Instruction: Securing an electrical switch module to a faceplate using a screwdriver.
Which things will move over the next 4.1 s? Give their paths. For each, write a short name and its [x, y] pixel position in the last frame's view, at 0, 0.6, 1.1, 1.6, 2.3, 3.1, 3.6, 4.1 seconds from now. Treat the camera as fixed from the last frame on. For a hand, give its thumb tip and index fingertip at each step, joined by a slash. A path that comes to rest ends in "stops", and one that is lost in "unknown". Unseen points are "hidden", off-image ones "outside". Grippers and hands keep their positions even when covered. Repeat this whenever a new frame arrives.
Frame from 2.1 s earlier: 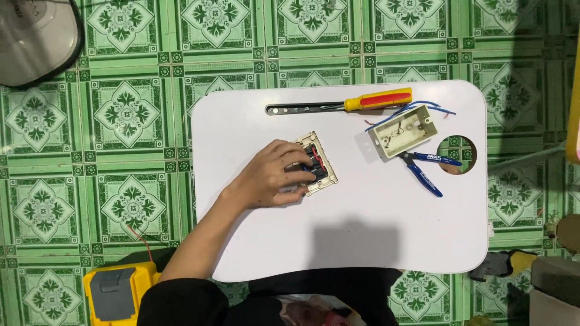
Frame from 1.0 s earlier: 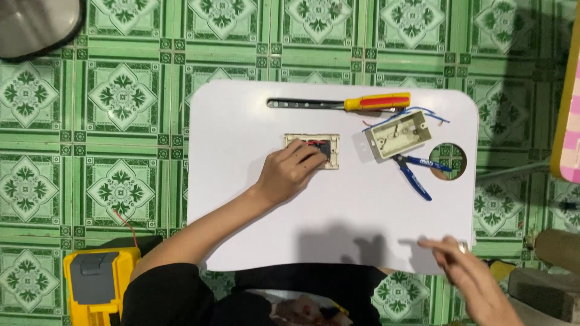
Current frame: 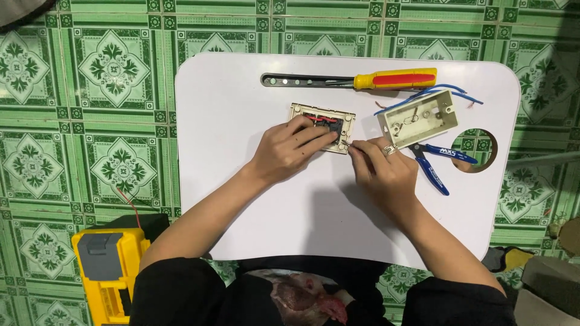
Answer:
left hand: [327, 141]/[334, 139] [329, 141]/[332, 142] [330, 143]/[331, 141] [335, 141]/[331, 141] [333, 141]/[327, 141] [327, 140]/[324, 137] stops
right hand: [351, 147]/[353, 142] [351, 145]/[350, 149] [351, 147]/[349, 149] [354, 148]/[348, 148] [352, 148]/[346, 143] [344, 151]/[343, 149] [343, 151]/[344, 147] [346, 149]/[347, 144]

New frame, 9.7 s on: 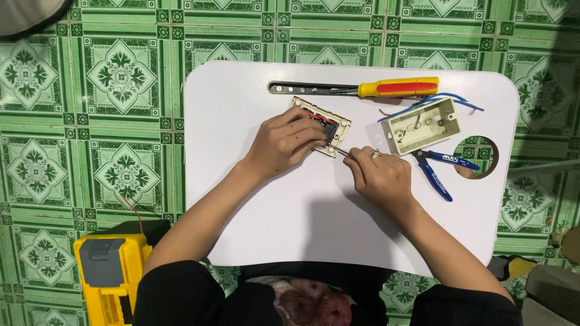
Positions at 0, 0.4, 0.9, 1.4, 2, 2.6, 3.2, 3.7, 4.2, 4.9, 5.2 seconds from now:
left hand: [327, 141]/[324, 140] [327, 140]/[323, 140] [327, 139]/[322, 141] [326, 140]/[322, 141] [326, 138]/[323, 138] [329, 156]/[329, 141] [328, 149]/[332, 132] [319, 141]/[321, 122] [319, 138]/[334, 128] [326, 141]/[337, 132] [330, 144]/[341, 131]
right hand: [346, 160]/[353, 157] [345, 158]/[351, 152] [343, 157]/[347, 155] [346, 158]/[349, 152] [345, 157]/[346, 154] [347, 158]/[351, 155] [360, 161]/[348, 154] [357, 162]/[352, 151] [357, 162]/[350, 152] [357, 163]/[349, 154] [352, 163]/[351, 155]

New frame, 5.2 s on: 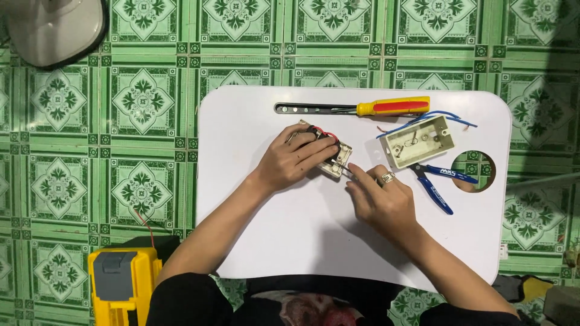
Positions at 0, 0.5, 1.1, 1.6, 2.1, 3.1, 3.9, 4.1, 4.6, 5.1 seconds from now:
right hand: [352, 177]/[350, 170] [355, 174]/[353, 169] [357, 177]/[350, 169] [357, 178]/[347, 173] [356, 172]/[345, 171] [353, 179]/[352, 170] [354, 179]/[353, 170] [367, 176]/[360, 164] [359, 177]/[374, 155] [361, 178]/[375, 158]

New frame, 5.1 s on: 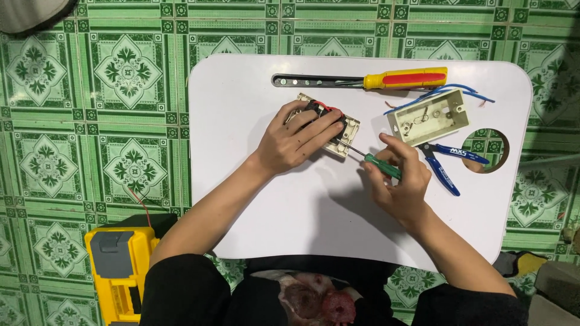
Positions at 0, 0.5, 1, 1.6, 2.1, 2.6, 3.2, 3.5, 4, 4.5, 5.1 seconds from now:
right hand: [367, 159]/[383, 137] [375, 155]/[387, 134] [370, 157]/[387, 137] [368, 159]/[386, 137] [371, 161]/[387, 141] [370, 162]/[384, 145] [372, 165]/[384, 146] [375, 164]/[390, 143] [376, 161]/[390, 143] [364, 162]/[364, 158] [361, 161]/[364, 158]

